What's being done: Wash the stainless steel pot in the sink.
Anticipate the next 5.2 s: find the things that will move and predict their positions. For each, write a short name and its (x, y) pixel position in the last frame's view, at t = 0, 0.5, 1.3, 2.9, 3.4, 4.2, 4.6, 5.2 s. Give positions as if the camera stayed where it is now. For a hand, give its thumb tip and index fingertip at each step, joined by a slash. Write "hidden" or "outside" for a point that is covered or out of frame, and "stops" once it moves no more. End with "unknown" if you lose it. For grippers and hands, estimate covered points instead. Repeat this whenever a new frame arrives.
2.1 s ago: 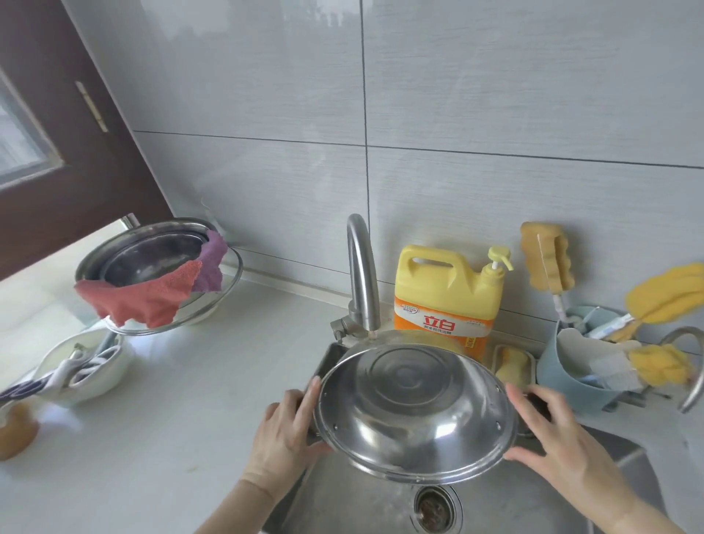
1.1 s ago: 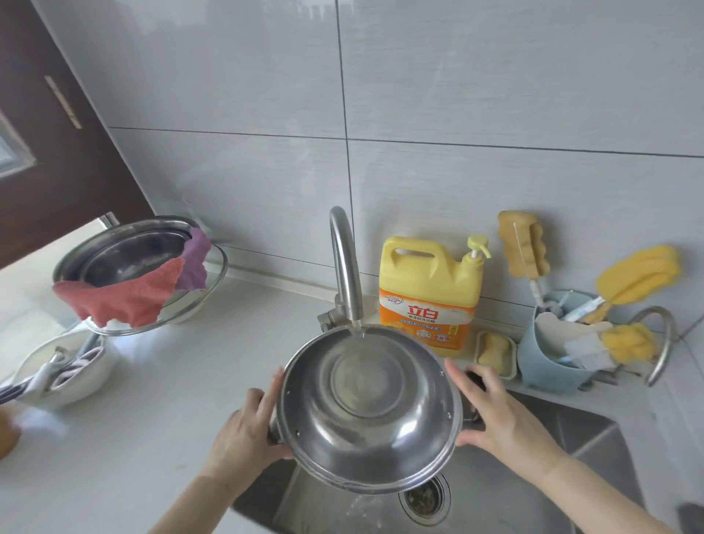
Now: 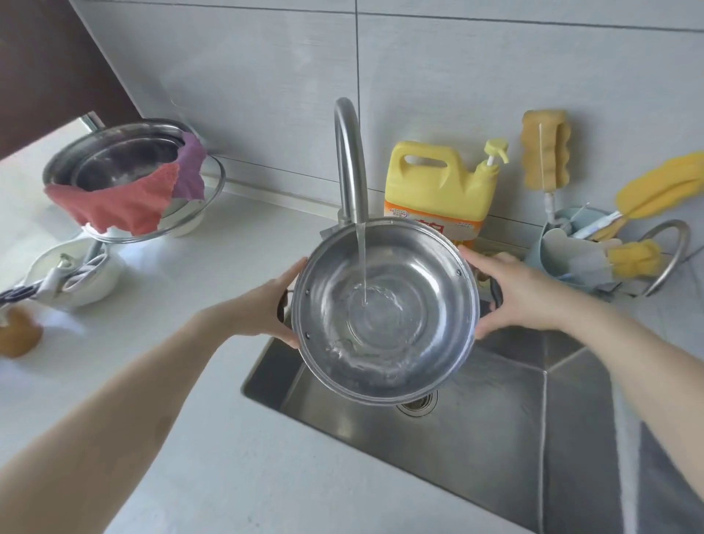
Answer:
stainless steel pot with two black handles: (385, 312) (392, 326) (449, 262) (448, 402) (449, 407) (448, 405) (446, 403) (443, 392)
left hand: (303, 347)/(308, 257) (317, 347)/(324, 255) (332, 285)/(279, 235) (383, 402)/(407, 340) (354, 365)/(345, 350) (367, 281)/(352, 264) (374, 404)/(392, 343) (379, 404)/(390, 334)
right hand: (470, 340)/(454, 244) (465, 376)/(474, 285) (572, 344)/(635, 304) (507, 446)/(510, 376) (504, 447)/(510, 378) (501, 448)/(509, 379) (500, 449)/(508, 379) (496, 444)/(509, 365)

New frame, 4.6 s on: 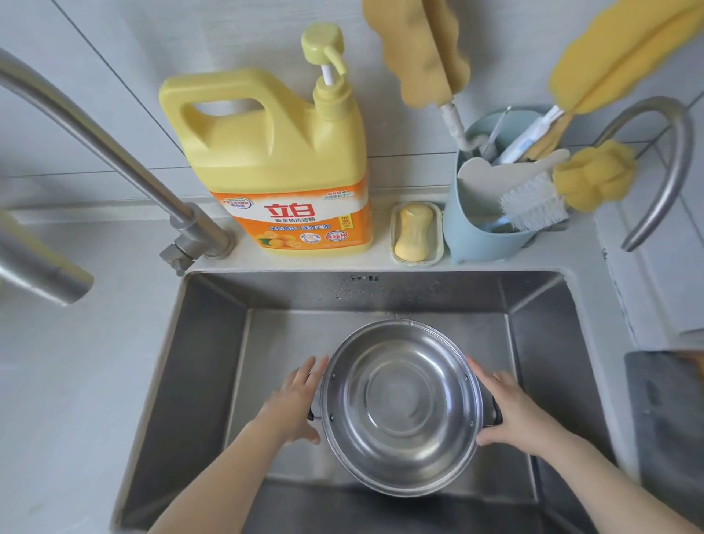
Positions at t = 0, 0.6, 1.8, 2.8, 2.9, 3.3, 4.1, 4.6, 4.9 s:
stainless steel pot with two black handles: (401, 407) (392, 402) hidden (430, 234) (436, 263) outside hidden hidden hidden

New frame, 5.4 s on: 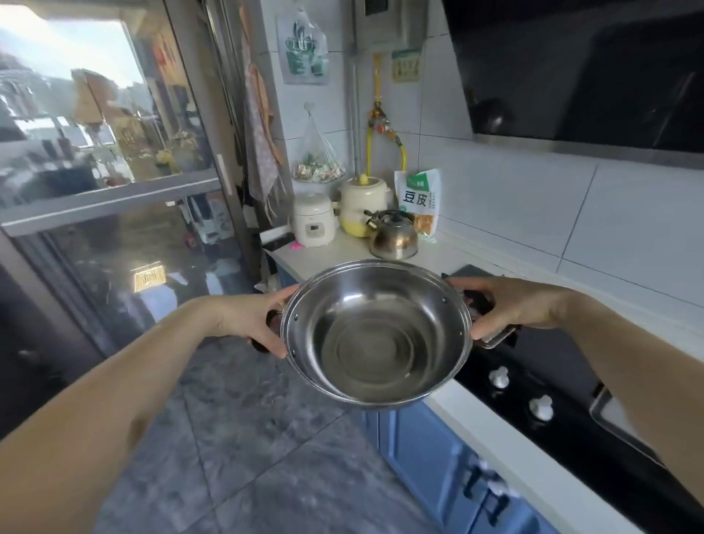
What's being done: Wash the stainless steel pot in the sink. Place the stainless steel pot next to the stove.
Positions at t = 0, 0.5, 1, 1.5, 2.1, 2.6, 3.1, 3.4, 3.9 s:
stainless steel pot with two black handles: (376, 334) (367, 258) (364, 258) (365, 263) (365, 264) (373, 257) (373, 257) (373, 257) hidden
left hand: (284, 361)/(312, 287) (320, 281)/(337, 245) (325, 274)/(342, 244) (329, 274)/(347, 245) (329, 273)/(349, 246) (343, 246)/(332, 236) (411, 210)/(395, 199) (512, 235)/(495, 224) outside
right hand: (467, 344)/(434, 289) (420, 277)/(408, 247) (404, 278)/(407, 255) (405, 286)/(415, 264) (405, 288)/(416, 268) (433, 261)/(457, 259) (570, 288)/(613, 308) outside unknown

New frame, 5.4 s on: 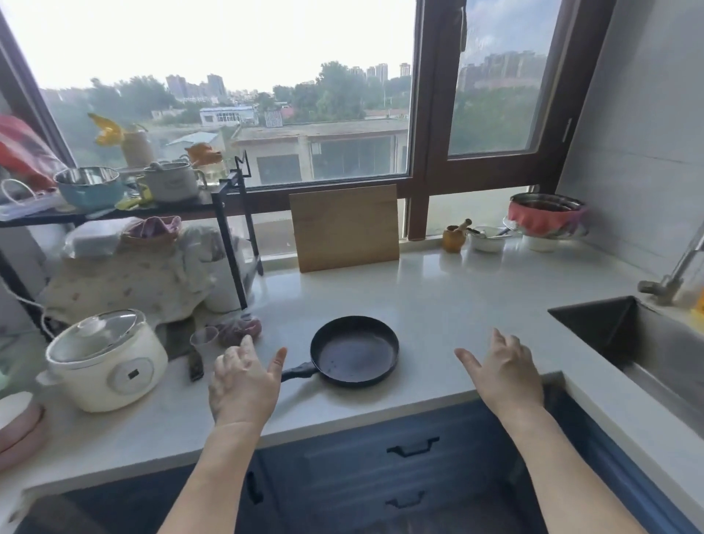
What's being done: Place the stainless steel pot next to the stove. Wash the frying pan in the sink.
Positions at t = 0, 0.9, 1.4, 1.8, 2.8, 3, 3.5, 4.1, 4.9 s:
black frying pan: (354, 351) (354, 351) (356, 354) (358, 351) (582, 309) (648, 324) outside (683, 408) (646, 418)
left hand: (278, 346)/(241, 333) (322, 332)/(294, 326) (339, 384)/(308, 347) (341, 378)/(320, 338) (540, 309)/(550, 276) (598, 319)/(613, 286) (654, 341)/(676, 316) (633, 388)/(650, 360) (607, 395)/(610, 368)
right hand: (461, 346)/(497, 331) (394, 323)/(399, 306) (401, 353)/(381, 325) (399, 352)/(377, 322) (622, 338)/(646, 303) (692, 358)/outside outside outside (679, 449)/outside

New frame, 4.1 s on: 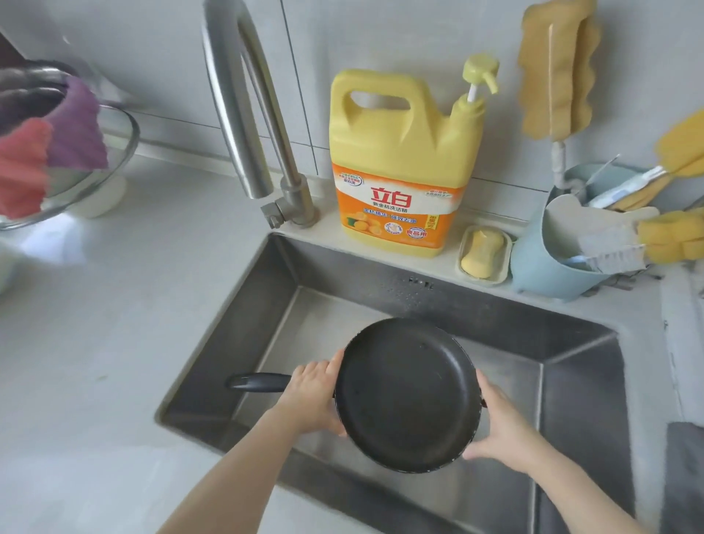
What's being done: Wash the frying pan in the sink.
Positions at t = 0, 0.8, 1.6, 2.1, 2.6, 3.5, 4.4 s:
black frying pan: (407, 394) (381, 391) (379, 390) (379, 389) (379, 388) (313, 365) (329, 338)
left hand: (352, 432)/(345, 342) (334, 415)/(317, 353) (264, 219)/(272, 225) (311, 327)/(295, 306) (327, 418)/(319, 349) (222, 384)/(264, 302) (218, 368)/(266, 281)
right hand: (458, 464)/(464, 364) (427, 435)/(432, 355) (425, 431)/(432, 352) (423, 433)/(432, 351) (424, 434)/(430, 348) (389, 424)/(376, 321) (414, 403)/(396, 269)

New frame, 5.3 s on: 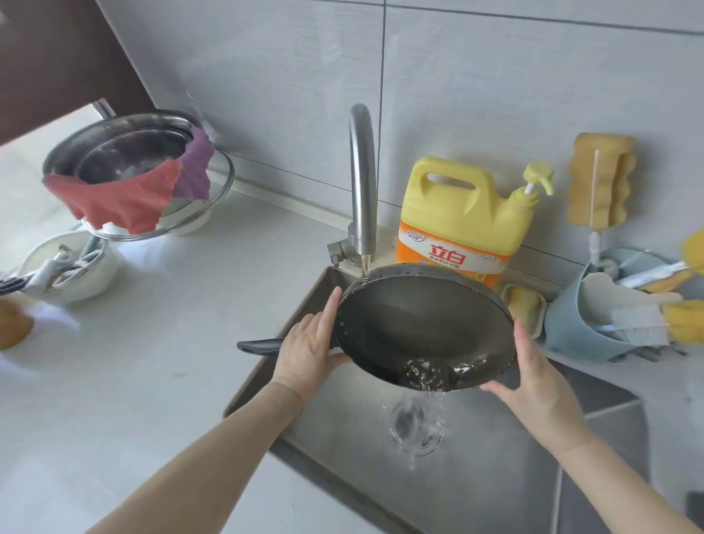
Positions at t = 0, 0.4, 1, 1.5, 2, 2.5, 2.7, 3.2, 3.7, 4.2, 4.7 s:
black frying pan: (426, 328) (425, 346) (364, 381) (416, 343) (366, 369) (457, 334) (494, 326) (526, 313) (428, 354) (354, 381) (401, 328)
left hand: (357, 360)/(335, 285) (350, 374)/(357, 283) (295, 360)/(337, 301) (332, 376)/(344, 288) (284, 364)/(326, 292) (371, 355)/(374, 270) (390, 338)/(382, 269) (402, 326)/(399, 257) (338, 359)/(363, 271) (273, 356)/(321, 290) (326, 356)/(335, 264)
right hand: (482, 402)/(509, 312) (479, 418)/(499, 311) (412, 478)/(421, 373) (486, 408)/(486, 273) (425, 457)/(435, 348) (496, 410)/(564, 320) (539, 400)/(604, 335) (558, 374)/(647, 318) (488, 445)/(515, 313) (414, 469)/(416, 367) (464, 399)/(482, 275)

